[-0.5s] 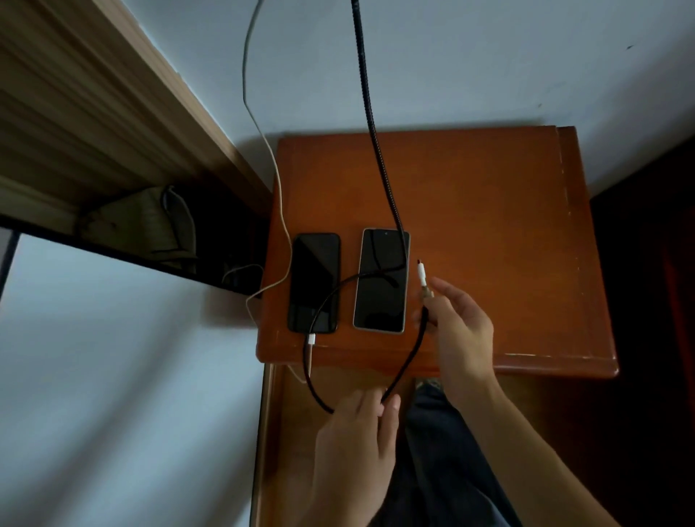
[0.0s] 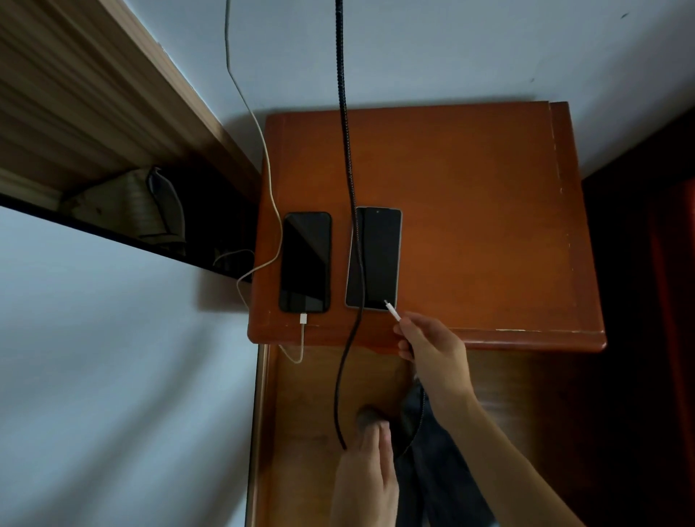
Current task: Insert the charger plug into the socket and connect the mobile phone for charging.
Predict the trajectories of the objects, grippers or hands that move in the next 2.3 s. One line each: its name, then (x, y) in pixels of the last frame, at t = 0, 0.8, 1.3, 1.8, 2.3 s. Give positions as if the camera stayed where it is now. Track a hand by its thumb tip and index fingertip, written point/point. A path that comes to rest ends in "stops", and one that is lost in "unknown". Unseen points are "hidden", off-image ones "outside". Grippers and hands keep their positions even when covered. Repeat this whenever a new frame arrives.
black braided charging cable: (359, 310) (363, 219) (397, 185) (400, 202) (389, 240)
silver-edged smartphone: (374, 259) (374, 259) (394, 243) (403, 253) (399, 267)
left hand: (392, 439)/(397, 449) (407, 281)/(359, 240) (425, 239)/(380, 231) (439, 258)/(380, 239) (429, 296)/(384, 257)
right hand: (404, 321)/(401, 314) (418, 310)/(408, 311) (419, 307)/(411, 295) (416, 312)/(403, 323) (440, 341)/(426, 320)

